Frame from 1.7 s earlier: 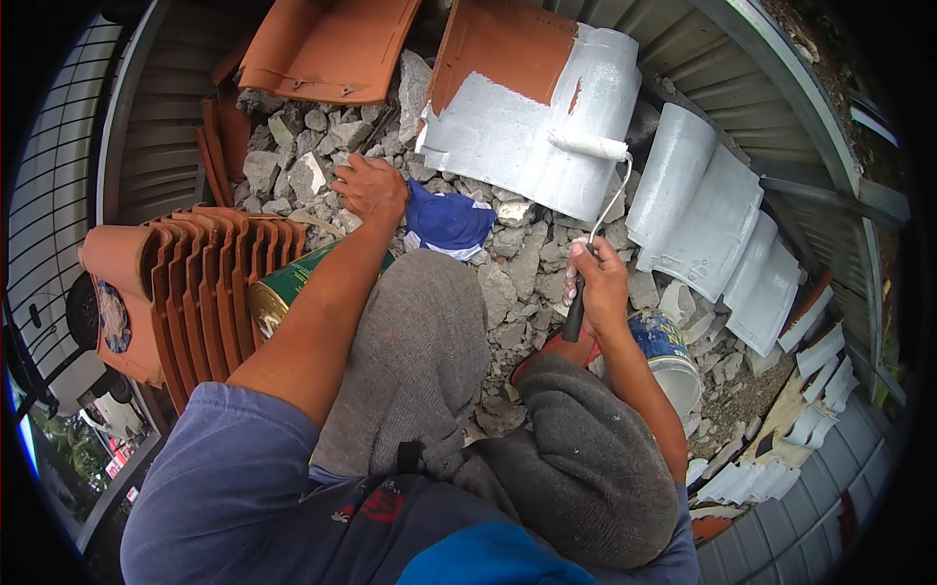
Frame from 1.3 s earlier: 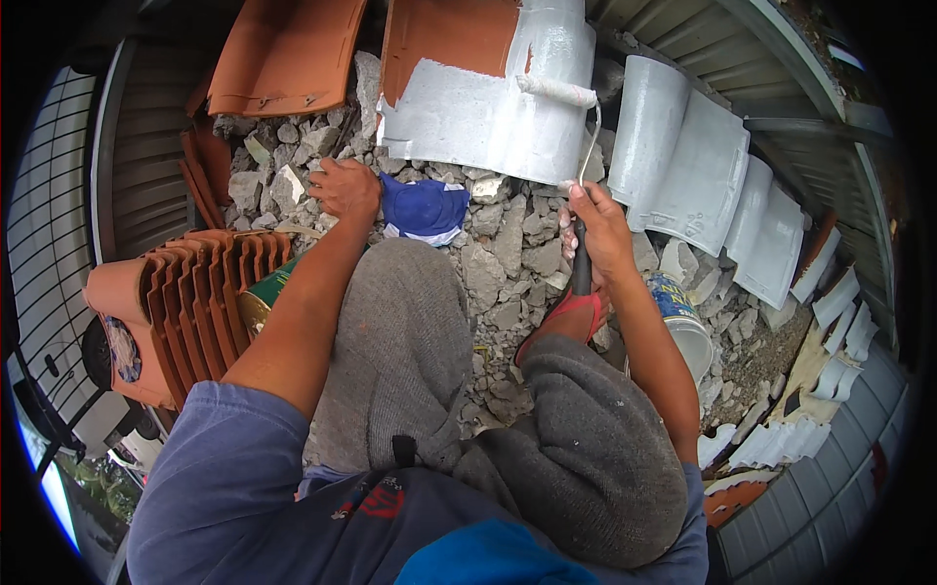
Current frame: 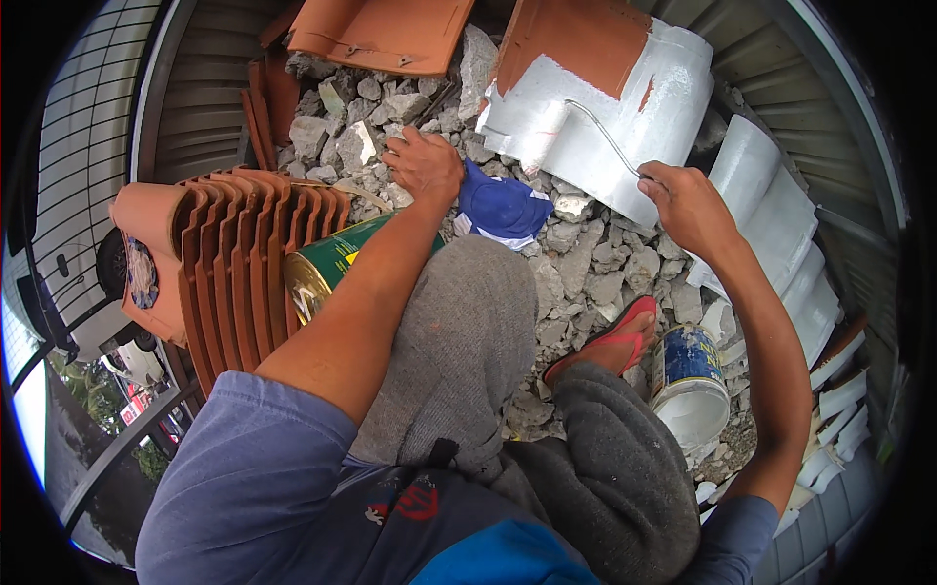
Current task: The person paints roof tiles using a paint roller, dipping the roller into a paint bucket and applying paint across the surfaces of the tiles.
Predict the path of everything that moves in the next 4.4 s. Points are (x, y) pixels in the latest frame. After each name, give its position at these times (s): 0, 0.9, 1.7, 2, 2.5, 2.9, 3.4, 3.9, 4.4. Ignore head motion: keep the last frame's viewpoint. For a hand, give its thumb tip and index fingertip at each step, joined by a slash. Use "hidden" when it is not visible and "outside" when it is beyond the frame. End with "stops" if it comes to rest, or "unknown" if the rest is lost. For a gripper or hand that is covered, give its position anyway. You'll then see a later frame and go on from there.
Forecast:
small paint roller with black handle: (599, 129) (559, 126) (563, 78) (601, 85) (656, 108) (702, 102) (612, 56) (584, 41) (588, 45)
right hand: (647, 186)/(647, 179) (578, 194)/(582, 180) (625, 123)/(619, 114) (657, 121)/(655, 111) (707, 145)/(708, 146) (758, 134)/(760, 128) (666, 87)/(664, 80) (642, 78)/(641, 73) (644, 81)/(646, 76)

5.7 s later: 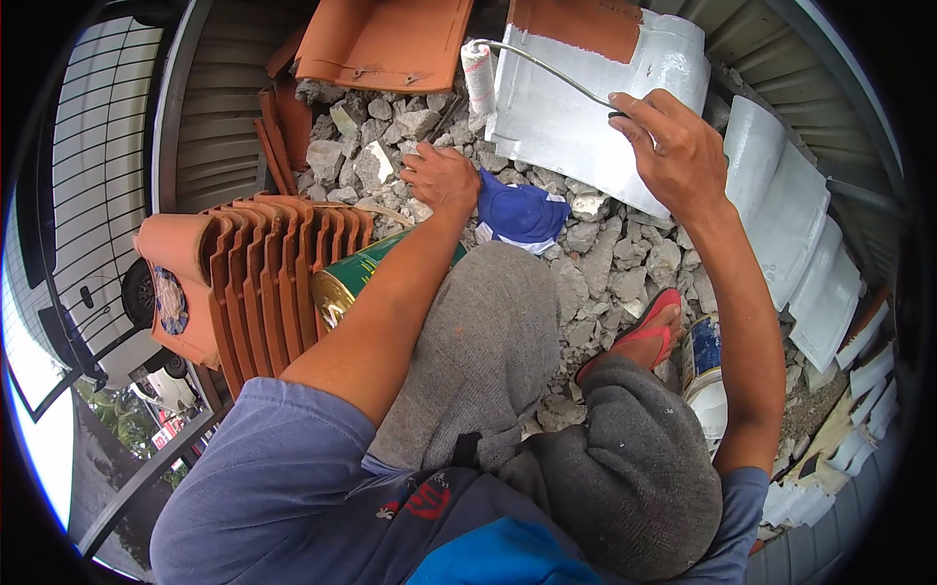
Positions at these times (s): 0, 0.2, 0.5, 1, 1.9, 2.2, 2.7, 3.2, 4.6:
small paint roller with black handle: (553, 73) (568, 63) (612, 53) (728, 88) (609, 23) (604, 22) (576, 8) (623, 27) (669, 53)
right hand: (622, 122)/(621, 106) (631, 109)/(630, 98) (664, 82)/(664, 76) (778, 121)/(781, 115) (664, 49)/(665, 44) (652, 46)/(651, 40) (627, 31)/(630, 25) (670, 51)/(668, 45) (735, 88)/(725, 60)

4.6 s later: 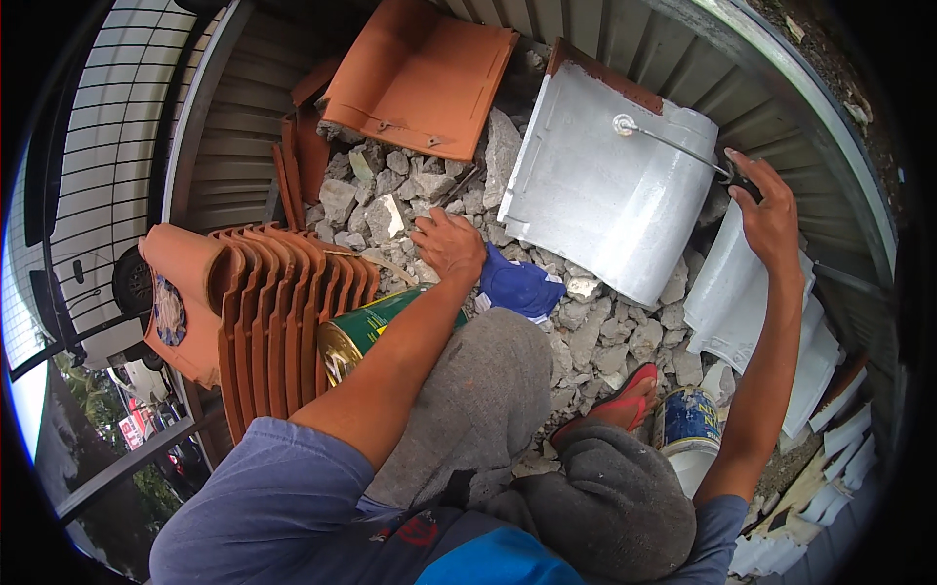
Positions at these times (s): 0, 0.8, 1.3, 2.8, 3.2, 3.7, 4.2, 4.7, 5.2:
small paint roller with black handle: (679, 148) (682, 148) (684, 151) (608, 112) (647, 124) (669, 140) (635, 120) stops
right hand: (736, 186)/(731, 158) (741, 159)/(736, 141) (751, 162)/(747, 143) (681, 119)/(674, 102) (710, 131)/(704, 114) (729, 147)/(725, 129) (693, 125)/(691, 109) (704, 142)/(703, 127) (702, 137)/(700, 119)

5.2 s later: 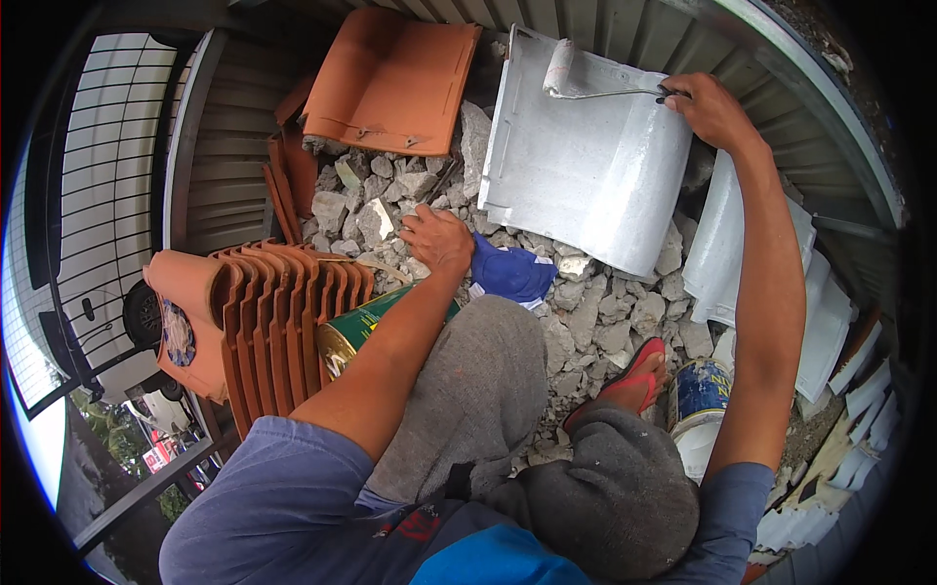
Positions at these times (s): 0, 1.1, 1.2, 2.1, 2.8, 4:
small paint roller with black handle: (609, 94) (570, 74) (569, 62) (561, 110) (604, 160) (573, 72)
right hand: (677, 100)/(673, 82) (645, 67)/(636, 51) (642, 74)/(637, 60) (570, 148)/(543, 165) (621, 211)/(604, 235) (645, 77)/(642, 58)

